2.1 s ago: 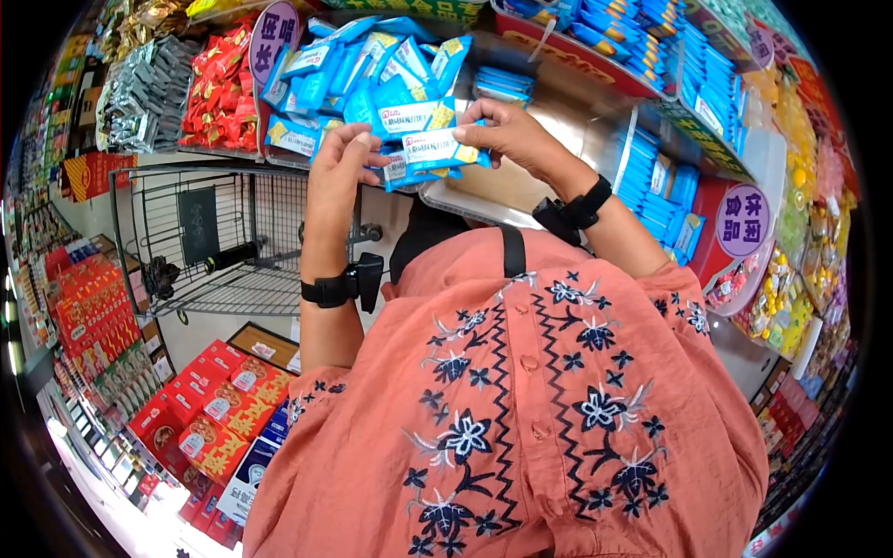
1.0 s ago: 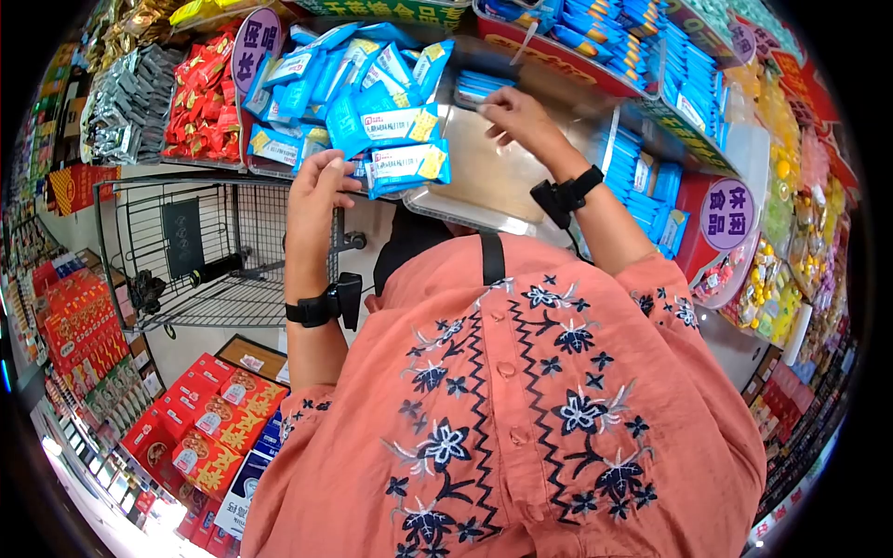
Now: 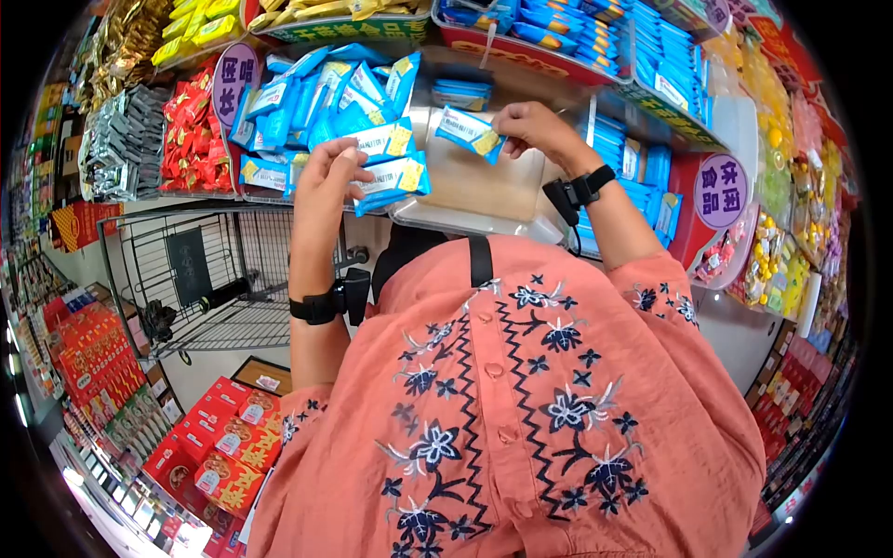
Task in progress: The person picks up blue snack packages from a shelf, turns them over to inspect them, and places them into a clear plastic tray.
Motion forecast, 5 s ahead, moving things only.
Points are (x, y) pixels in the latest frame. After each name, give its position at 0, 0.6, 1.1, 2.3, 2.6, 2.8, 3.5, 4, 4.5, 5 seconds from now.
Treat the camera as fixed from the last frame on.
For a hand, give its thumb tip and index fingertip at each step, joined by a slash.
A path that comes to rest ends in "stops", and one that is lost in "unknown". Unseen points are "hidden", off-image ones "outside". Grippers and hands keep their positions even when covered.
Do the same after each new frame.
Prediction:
blue cracker packet: (467, 133) (476, 128) (464, 131) (420, 122) (421, 140) (402, 170) (390, 182) stops
blue cracker packet: hidden hidden hidden hidden hidden hidden (450, 102) (459, 100) (458, 120) (464, 103)
left hand: (351, 150)/(357, 144) (421, 122)/(426, 112) (413, 131)/(416, 124) (334, 175)/(334, 165) (346, 192)/(343, 175) (341, 194)/(338, 180) (356, 191)/(359, 176) (337, 174)/(339, 161) (336, 174)/(337, 164) (354, 150)/(359, 139)
right hand: (497, 124)/(495, 131) (511, 111)/(499, 116) (501, 103)/(491, 109) (455, 112)/(453, 116) (454, 127)/(450, 130) (432, 152)/(429, 154) (433, 140)/(442, 147) (479, 105)/(482, 92) (476, 123)/(479, 124) (496, 100)/(493, 103)

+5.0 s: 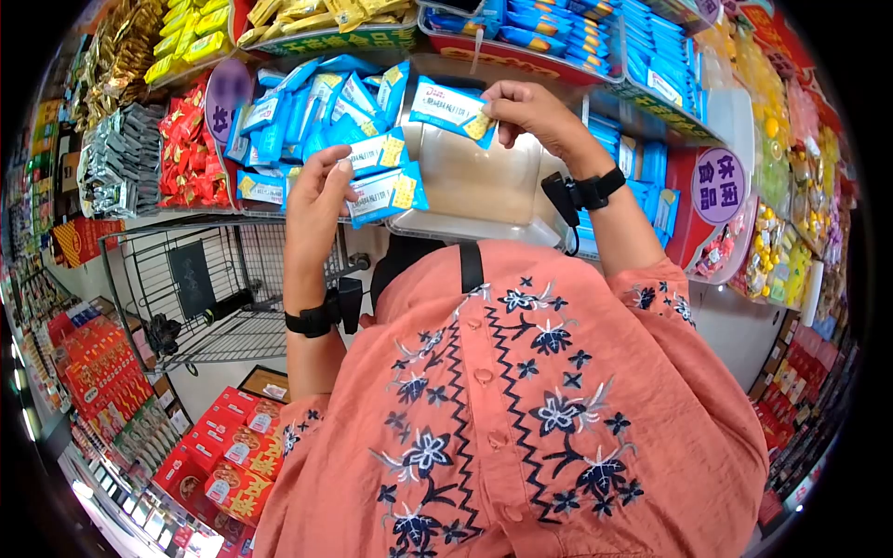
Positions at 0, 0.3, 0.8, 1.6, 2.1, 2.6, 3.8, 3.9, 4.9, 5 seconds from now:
blue cracker packet: (453, 112) (437, 123) (422, 139) (406, 150) (379, 174) (375, 175) (379, 156) stops
blue cracker packet: (446, 94) (446, 94) (446, 94) (446, 94) (446, 94) (452, 96) (454, 108) (450, 110) (337, 117) (337, 123)
left hand: (346, 165)/(351, 153) (364, 149)/(372, 139) (369, 147)/(372, 136) (364, 156)/(365, 144) (350, 173)/(341, 170) (352, 184)/(332, 180) (363, 134)/(360, 127) (373, 127)/(370, 120) (308, 131)/(305, 130) (312, 136)/(308, 135)
right hand: (486, 107)/(484, 110) (475, 113)/(473, 115) (455, 126)/(453, 128) (436, 131)/(436, 136) (448, 112)/(446, 112) (475, 109)/(470, 87) (489, 99)/(483, 109) (489, 100)/(483, 110) (431, 131)/(430, 132) (423, 142)/(424, 143)

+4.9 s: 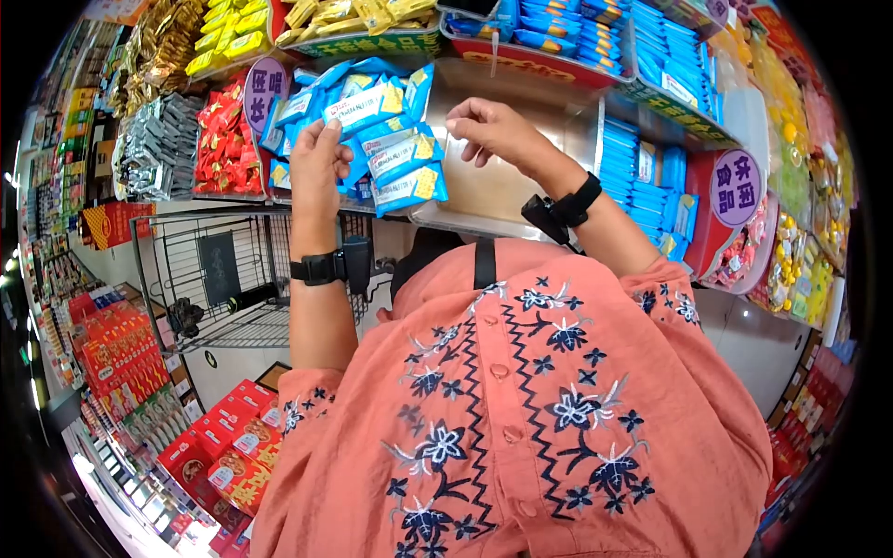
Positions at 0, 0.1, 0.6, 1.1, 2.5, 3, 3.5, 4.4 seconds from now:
blue cracker packet: (400, 151) (400, 151) (396, 155) (397, 154) (407, 151) (398, 173) (402, 171) hidden
left hand: (337, 120)/(335, 120) (341, 125)/(337, 127) (356, 149)/(334, 140) (400, 189)/(371, 156) (403, 171)/(390, 138) (392, 195)/(373, 162) (406, 209)/(380, 173) (410, 220)/(392, 174)
right hand: (449, 123)/(449, 126) (442, 134)/(445, 136) (425, 150)/(435, 146) (417, 175)/(427, 163) (422, 183)/(430, 183) (426, 180)/(430, 185) (423, 161)/(426, 177) (432, 186)/(438, 187)

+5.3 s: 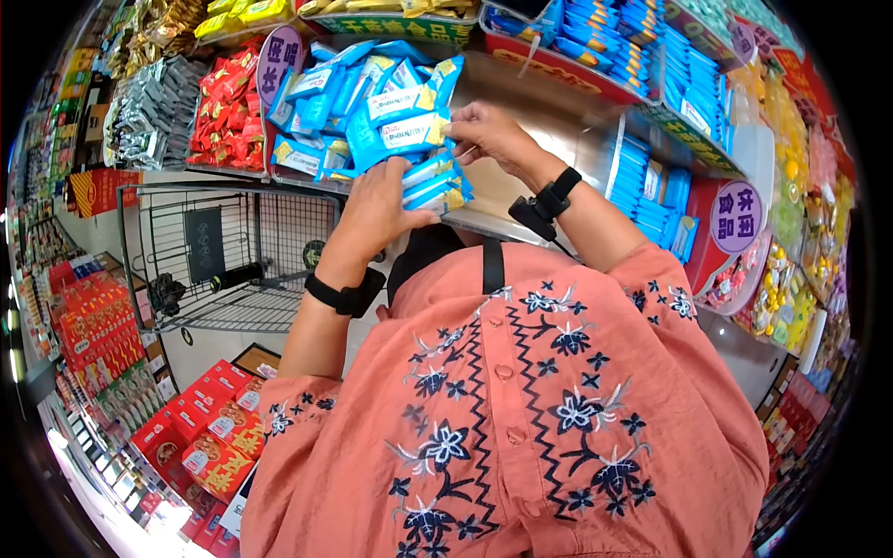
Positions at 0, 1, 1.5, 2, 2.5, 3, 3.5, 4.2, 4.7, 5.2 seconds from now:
blue cracker packet: (402, 102) (402, 102) (396, 97) (399, 110) (521, 107) (551, 113) (545, 121) (532, 118) (541, 112) (542, 111)
blue cracker packet: (414, 133) (408, 113) (401, 124) (401, 128) (514, 126) (544, 125) (537, 132) (527, 130) (535, 122) (536, 120)
stack of blue cracker packets: (433, 184) (431, 183) (432, 182) (436, 189) (452, 188) (525, 137) (512, 138) (507, 131) (510, 115) (515, 114)
left hand: (428, 219)/(405, 166) (431, 218)/(403, 163) (432, 216)/(407, 165) (434, 221)/(411, 171) (453, 220)/(422, 168) (516, 159)/(511, 117) (500, 159)/(495, 119) (493, 151)/(492, 116) (492, 110)/(497, 95) (500, 116)/(506, 103)
right hand: (446, 126)/(451, 126) (441, 109)/(449, 106) (419, 129)/(413, 84) (421, 133)/(421, 105) (532, 132)/(540, 110) (563, 131)/(565, 114) (555, 136)/(555, 130) (546, 132)/(545, 123) (565, 127)/(560, 119) (566, 129)/(562, 129)

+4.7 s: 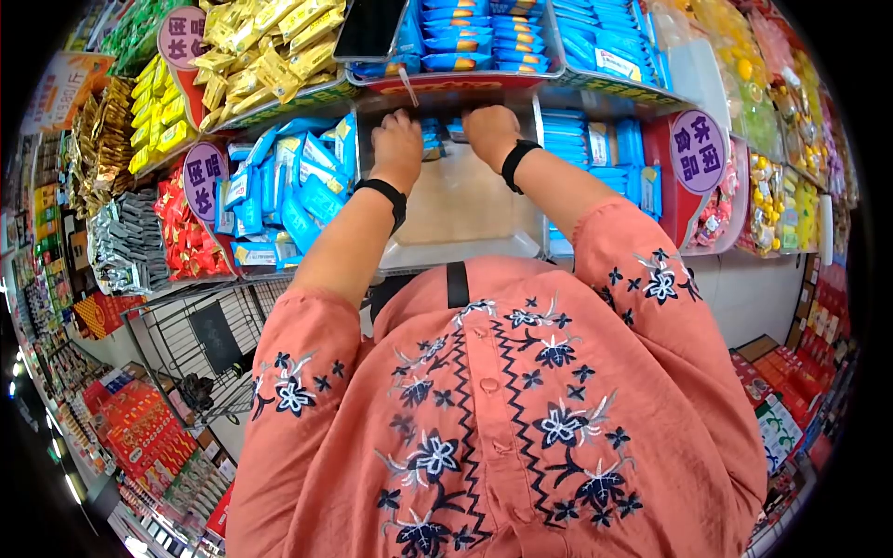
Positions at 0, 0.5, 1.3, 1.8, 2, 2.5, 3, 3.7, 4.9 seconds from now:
blue cracker packet: (456, 126) (457, 124) (480, 120) stops
blue cracker packet: (456, 135) (457, 133) (461, 143) (479, 143) (479, 143) (479, 143) (479, 143) (479, 143) (487, 144)
left hand: (408, 144)/(407, 127) (416, 148)/(417, 133) (446, 173)/(442, 157) (426, 173)/(411, 159) (430, 174)/(411, 159) (431, 163)/(420, 143) (424, 176)/(410, 161) (434, 182)/(422, 158) (465, 155)/(468, 139)
right hand: (485, 130)/(478, 123) (486, 133)/(483, 133) (469, 154)/(470, 150) (444, 172)/(450, 176) (437, 170)/(442, 175) (437, 170)/(439, 176) (434, 170)/(438, 169) (443, 155)/(445, 152) (470, 157)/(462, 166)

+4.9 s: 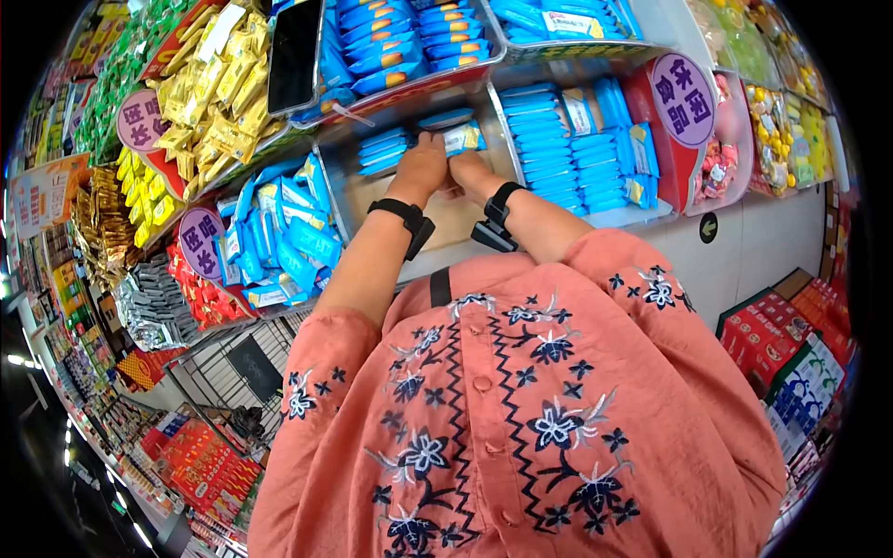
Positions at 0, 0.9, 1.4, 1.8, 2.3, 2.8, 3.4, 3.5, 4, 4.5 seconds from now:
blue cracker packet: (460, 139) (459, 126) (462, 119) (460, 121) (446, 127) (418, 164) stops
blue cracker packet: (232, 244) (232, 244) (232, 244) (232, 244) (232, 244) (232, 244) (232, 244) (232, 244) (233, 241) (218, 287)
left hand: (438, 159)/(437, 141) (440, 130)/(438, 116) (443, 135)/(441, 118) (445, 136)/(443, 116) (434, 141)/(421, 116) (328, 230)/(310, 212) (292, 270)/(280, 261) (265, 271)/(249, 265) (242, 244)/(221, 245) (223, 311)/(209, 292)
right hand: (443, 159)/(437, 170) (440, 133)/(431, 144) (449, 129)/(439, 137) (452, 130)/(444, 139) (451, 130)/(444, 139) (448, 135)/(448, 140) (450, 134)/(449, 140) (449, 136)/(448, 142) (398, 160)/(402, 172) (290, 224)/(298, 242)

